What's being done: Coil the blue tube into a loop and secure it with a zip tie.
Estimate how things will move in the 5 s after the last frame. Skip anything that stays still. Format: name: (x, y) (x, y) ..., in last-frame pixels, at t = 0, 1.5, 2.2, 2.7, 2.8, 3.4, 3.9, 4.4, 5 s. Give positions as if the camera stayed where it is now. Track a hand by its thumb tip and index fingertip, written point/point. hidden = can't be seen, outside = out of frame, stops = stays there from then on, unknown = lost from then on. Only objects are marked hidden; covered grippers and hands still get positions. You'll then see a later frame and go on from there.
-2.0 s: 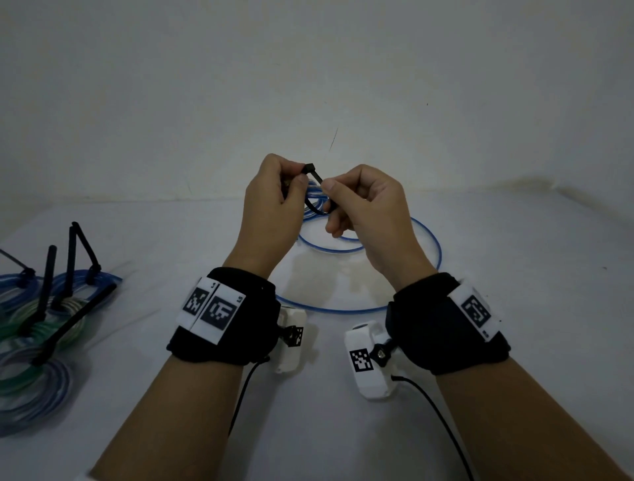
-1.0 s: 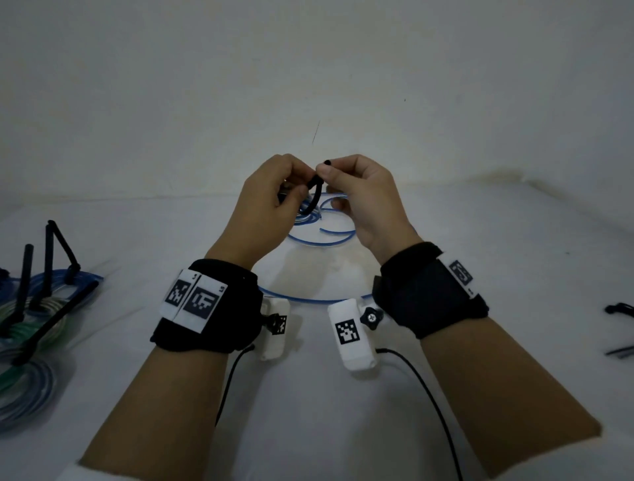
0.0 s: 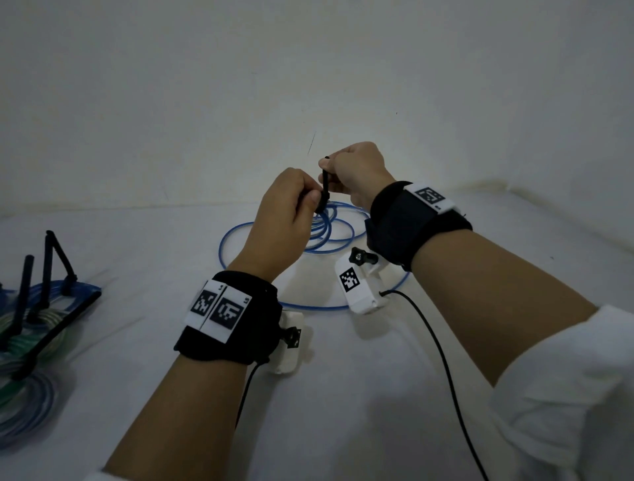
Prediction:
small coiled blue tube: (319, 229) (94, 281) (118, 309) stops
black zip tie: (325, 185) (125, 235) (143, 257) stops
long blue tube: (317, 307) (317, 307) (317, 307) (303, 285) (313, 268) (372, 188) (375, 178) (352, 173) (323, 168)
left hand: (311, 192)/(316, 198) (100, 263)/(102, 269) (176, 229)/(180, 229) (268, 283)/(270, 265) (265, 264)/(270, 256) (276, 238)/(282, 238) (275, 219)/(300, 205) (287, 180)/(307, 155) (306, 199)/(321, 203)
right hand: (322, 164)/(326, 165) (151, 264)/(156, 265) (242, 271)/(247, 264) (330, 279)/(326, 280) (338, 262)/(334, 262) (408, 191)/(399, 187) (418, 204)/(408, 203) (390, 225)/(374, 216) (339, 249)/(325, 241)

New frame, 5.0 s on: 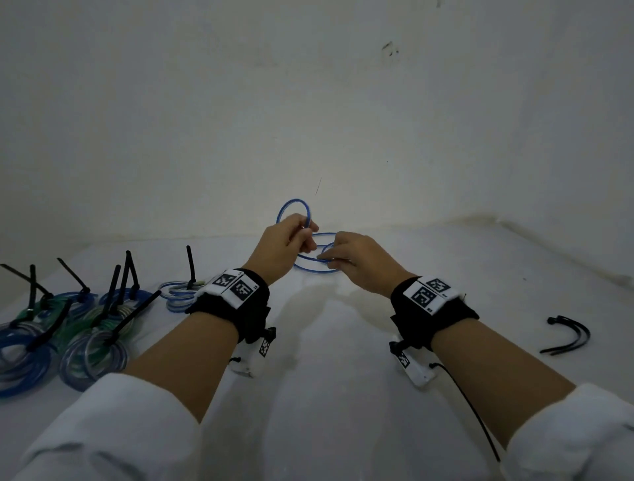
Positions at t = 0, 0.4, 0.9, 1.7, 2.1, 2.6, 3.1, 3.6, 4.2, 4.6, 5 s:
long blue tube: (302, 206) (416, 210) (397, 205) (306, 226) (298, 213) (302, 234) (315, 253) (312, 254) (306, 225) (292, 207) (309, 233)
left hand: (303, 227)/(314, 230) (314, 237)/(311, 262) (309, 236)/(307, 258) (294, 208)/(310, 214) (287, 203)/(288, 205) (310, 244)/(309, 252) (311, 251)/(310, 266) (303, 236)/(308, 250) (292, 204)/(307, 216) (296, 200)/(298, 204) (310, 232)/(308, 239)
right hand: (328, 264)/(318, 259) (325, 246)/(330, 247) (330, 252)/(333, 243) (345, 261)/(345, 262) (354, 264)/(345, 266) (333, 257)/(332, 252) (323, 260)/(326, 257) (347, 248)/(342, 248) (356, 265)/(345, 265) (353, 268)/(343, 265) (340, 254)/(333, 251)

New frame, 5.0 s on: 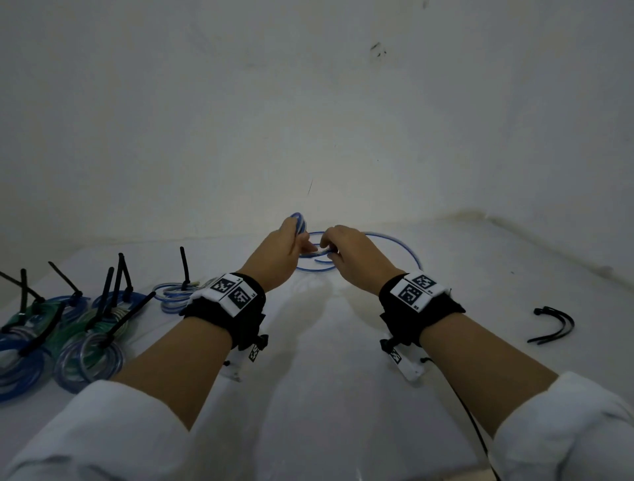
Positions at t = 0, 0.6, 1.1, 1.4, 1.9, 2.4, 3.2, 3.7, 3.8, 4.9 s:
long blue tube: (302, 230) (310, 243) (309, 241) (308, 251) (308, 253) (292, 210) (293, 224) (312, 235) (320, 240) (416, 258)
left hand: (304, 230)/(301, 237) (305, 236)/(302, 250) (301, 235)/(304, 252) (307, 241)/(311, 256) (308, 239)/(312, 254) (285, 203)/(298, 208) (285, 210)/(298, 206) (304, 213)/(311, 225) (313, 220)/(319, 233) (414, 232)/(416, 246)
right hand: (334, 252)/(327, 249) (322, 244)/(325, 242) (330, 238)/(329, 238) (332, 237)/(328, 240) (331, 235)/(327, 238) (346, 259)/(337, 254) (313, 255)/(307, 259) (332, 232)/(330, 216) (333, 232)/(325, 215) (428, 238)/(421, 239)

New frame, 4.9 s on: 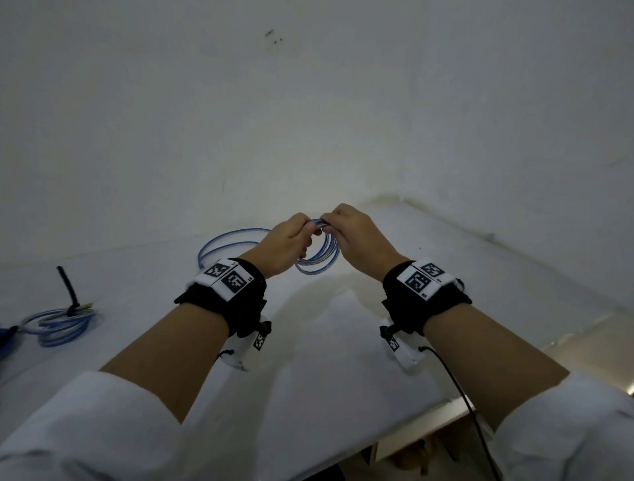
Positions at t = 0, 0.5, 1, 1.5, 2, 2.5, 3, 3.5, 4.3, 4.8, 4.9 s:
long blue tube: (318, 247) (380, 257) (385, 261) (362, 258) (309, 247) (238, 237) (224, 238) (204, 235) (200, 242) (201, 237) (202, 236)
black zip tie: (453, 289) (453, 289) (448, 302) (433, 285) (359, 222) (252, 210) (232, 205) (223, 204) (215, 210) (209, 237) (210, 239)
left hand: (312, 221)/(317, 235) (373, 225)/(374, 246) (375, 230)/(378, 250) (351, 227)/(353, 247) (297, 219)/(298, 228) (224, 212)/(223, 221) (210, 217)/(210, 224) (200, 216)/(191, 206) (194, 219)/(192, 210) stops
right hand: (328, 226)/(323, 227) (421, 256)/(418, 256) (461, 297)/(450, 298) (446, 286)/(439, 287) (363, 230)/(358, 230) (253, 220)/(251, 224) (230, 217)/(224, 214) (224, 208)/(212, 217) (217, 207)/(216, 210) (216, 215)/(217, 222) (213, 221)/(214, 227)

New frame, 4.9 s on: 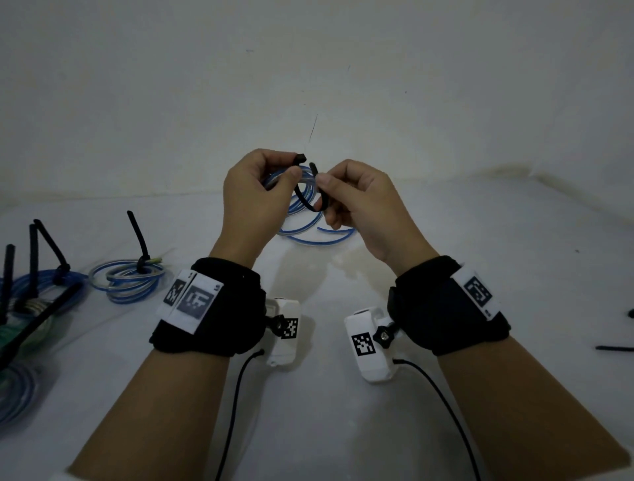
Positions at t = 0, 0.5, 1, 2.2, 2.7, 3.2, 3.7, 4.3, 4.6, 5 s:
long blue tube: (300, 198) (305, 203) (309, 201) (331, 237) (328, 255) (230, 251) (108, 271) (127, 299) (147, 285) (199, 226)
black zip tie: (314, 206) (317, 209) (321, 206) (354, 189) (352, 192) (198, 164) (96, 193) (110, 249) (120, 229) (189, 175)
left hand: (292, 168)/(295, 156) (303, 172)/(306, 162) (308, 175)/(312, 164) (325, 202)/(340, 198) (327, 205)/(340, 203) (209, 193)/(215, 186) (96, 226)/(119, 211) (96, 253)/(111, 247) (117, 231)/(124, 225) (149, 172)/(142, 182)
right hand: (320, 179)/(322, 190) (325, 178)/(321, 188) (328, 178)/(324, 193) (359, 155)/(365, 168) (348, 155)/(356, 167) (229, 190)/(218, 211) (120, 244)/(122, 235) (142, 256)/(124, 261) (148, 237)/(148, 234) (206, 183)/(209, 177)

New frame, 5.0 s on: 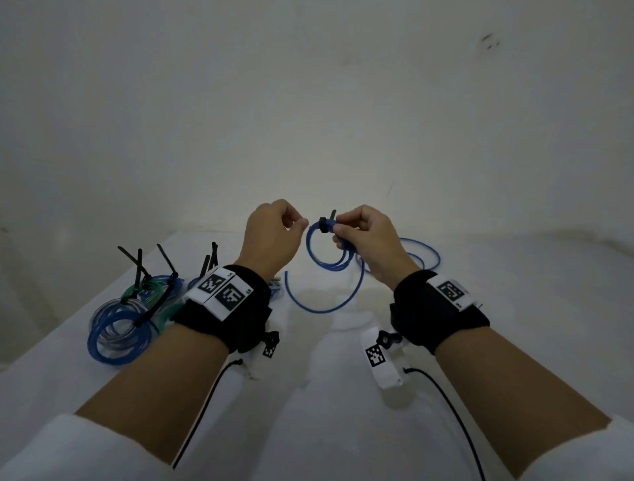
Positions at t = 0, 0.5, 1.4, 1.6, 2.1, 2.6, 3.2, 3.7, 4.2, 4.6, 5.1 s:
long blue tube: (329, 253) (374, 260) (384, 234) (386, 237) (385, 244) (386, 245) (388, 245) (389, 248) (390, 254) stops
black zip tie: (328, 221) (382, 213) (374, 212) (374, 215) (369, 202) (376, 190) (374, 195) (379, 196) (389, 200) (391, 200) (395, 198)
left hand: (305, 218)/(299, 223) (357, 226)/(367, 235) (356, 217)/(374, 220) (361, 215)/(373, 220) (361, 220)/(373, 222) (370, 220)/(376, 220) (369, 215)/(372, 216) (375, 218)/(377, 219) (378, 222)/(382, 221) (378, 224)/(383, 224) (385, 227)/(385, 222)
right hand: (337, 227)/(340, 223) (364, 259)/(361, 242) (406, 253)/(421, 244) (419, 237)/(415, 235) (426, 226)/(414, 211) (425, 224)/(412, 213) (424, 225)/(410, 215) (418, 221)/(408, 218) (420, 225)/(410, 226) (421, 225)/(410, 228) (414, 227)/(414, 229)

